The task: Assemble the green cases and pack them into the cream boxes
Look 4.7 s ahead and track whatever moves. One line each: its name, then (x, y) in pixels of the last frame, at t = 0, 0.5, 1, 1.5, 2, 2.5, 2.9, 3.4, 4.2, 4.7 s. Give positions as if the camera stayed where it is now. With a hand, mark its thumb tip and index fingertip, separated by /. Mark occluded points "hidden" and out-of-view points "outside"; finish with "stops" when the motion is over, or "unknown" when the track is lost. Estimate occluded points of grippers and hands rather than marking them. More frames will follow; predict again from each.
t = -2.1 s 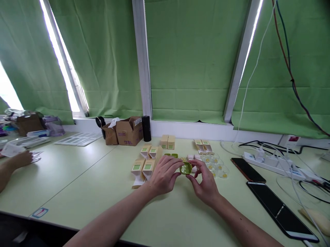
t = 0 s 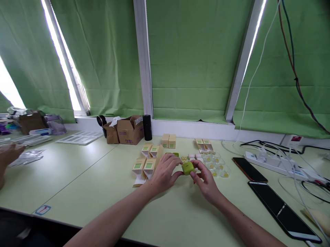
green case shell: (188, 167) (187, 170) (179, 158) (180, 159) (179, 158) (179, 159) (182, 163) (183, 164) (184, 167) (185, 169)
left hand: (183, 171)/(183, 165) (182, 173)/(191, 165) (177, 164)/(178, 152) (181, 166)/(178, 153) (179, 164)/(177, 153) (178, 165)/(177, 154) (181, 169)/(181, 158) (182, 172)/(182, 159) (184, 175)/(185, 162) (187, 177)/(187, 163)
right hand: (191, 171)/(189, 164) (188, 171)/(185, 167) (193, 171)/(186, 169) (186, 176)/(184, 172) (188, 171)/(185, 170) (190, 169)/(185, 167) (192, 163)/(189, 164) (191, 164)/(190, 163) (191, 169)/(187, 166) (192, 169)/(188, 168)

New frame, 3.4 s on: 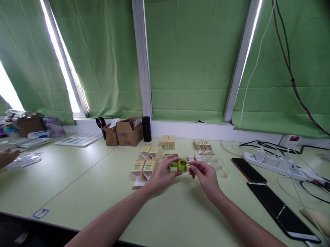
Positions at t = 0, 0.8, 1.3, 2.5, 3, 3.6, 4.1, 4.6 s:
small gold metal fitting: (188, 164) (187, 169) (187, 170) hidden hidden (182, 169) stops
left hand: (182, 173)/(182, 160) (184, 176)/(184, 163) (186, 178)/(186, 164) (186, 177)/(185, 164) (186, 177)/(185, 162) (181, 169)/(181, 172) stops
right hand: (190, 165)/(189, 164) (190, 170)/(186, 168) (191, 170)/(188, 169) (189, 171)/(184, 168) (189, 175)/(184, 162) stops

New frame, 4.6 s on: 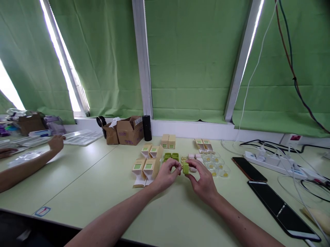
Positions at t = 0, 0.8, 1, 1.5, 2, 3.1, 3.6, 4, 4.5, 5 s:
left hand: (182, 167)/(181, 172) (181, 167)/(179, 172) (181, 167)/(179, 172) (181, 167)/(179, 172) (177, 162)/(176, 163) (184, 172)/(186, 161) (184, 172)/(185, 161) (183, 172)/(186, 161) (185, 173)/(185, 159) (180, 171)/(185, 159)
right hand: (188, 172)/(186, 163) (188, 172)/(187, 162) (188, 172)/(187, 162) (188, 173)/(187, 162) (190, 171)/(188, 160) (190, 172)/(182, 166) (190, 173)/(182, 168) (190, 172)/(182, 169) (190, 172)/(183, 167) (194, 163)/(191, 170)

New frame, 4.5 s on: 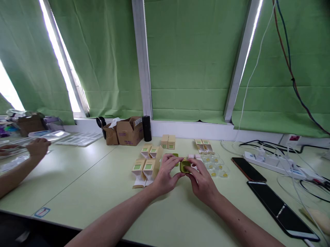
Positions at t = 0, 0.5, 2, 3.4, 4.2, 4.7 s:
green case shell: (185, 166) (187, 165) (178, 161) (179, 162) (181, 166) (182, 168)
small gold metal fitting: hidden (182, 164) (172, 162) (174, 162) (176, 165) (177, 167)
left hand: (184, 173)/(185, 159) (179, 172)/(185, 159) (182, 170)/(178, 156) (182, 171)/(180, 155) (183, 174)/(184, 160) (183, 176)/(184, 163)
right hand: (190, 173)/(183, 167) (193, 163)/(191, 171) (197, 168)/(193, 168) (190, 166)/(189, 161) (187, 168)/(185, 165) (187, 169)/(185, 167)

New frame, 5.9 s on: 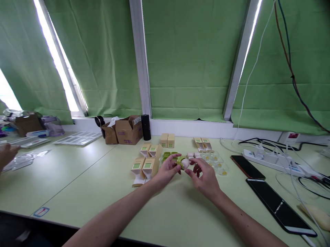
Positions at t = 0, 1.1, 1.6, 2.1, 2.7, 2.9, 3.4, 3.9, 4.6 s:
left hand: (183, 166)/(183, 156) (185, 168)/(187, 158) (184, 166)/(187, 159) (183, 166)/(185, 158) (186, 169)/(187, 160) (186, 168)/(187, 161) (186, 168)/(187, 160) stops
right hand: (186, 169)/(187, 163) (187, 170)/(182, 162) (188, 171)/(181, 162) stops

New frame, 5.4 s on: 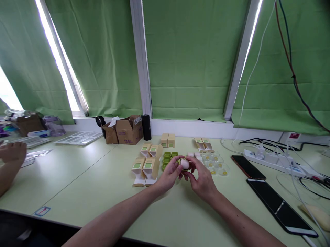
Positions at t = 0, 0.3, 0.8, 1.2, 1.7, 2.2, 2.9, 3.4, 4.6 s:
green case shell: (182, 164) (184, 165) (184, 161) (185, 162) (186, 161) (178, 153) (174, 151) stops
white rounded insert: (185, 164) (186, 161) (188, 160) (189, 160) (185, 158) (182, 155) (178, 153) stops
clear cover with yellow dot: hidden hidden hidden hidden hidden hidden (208, 165) (201, 159) (189, 162)
left hand: (184, 165)/(186, 159) (181, 161)/(184, 158) (178, 165)/(179, 155) (179, 169)/(187, 158) (184, 166)/(187, 157) (182, 155)/(180, 154) (175, 152)/(176, 158) stops
right hand: (188, 170)/(186, 159) (188, 168)/(187, 159) (189, 164)/(188, 157) (190, 162)/(187, 159) (195, 157)/(190, 166) (197, 157)/(193, 163) (217, 169)/(213, 169) (205, 162)/(205, 163) (192, 162)/(194, 156)

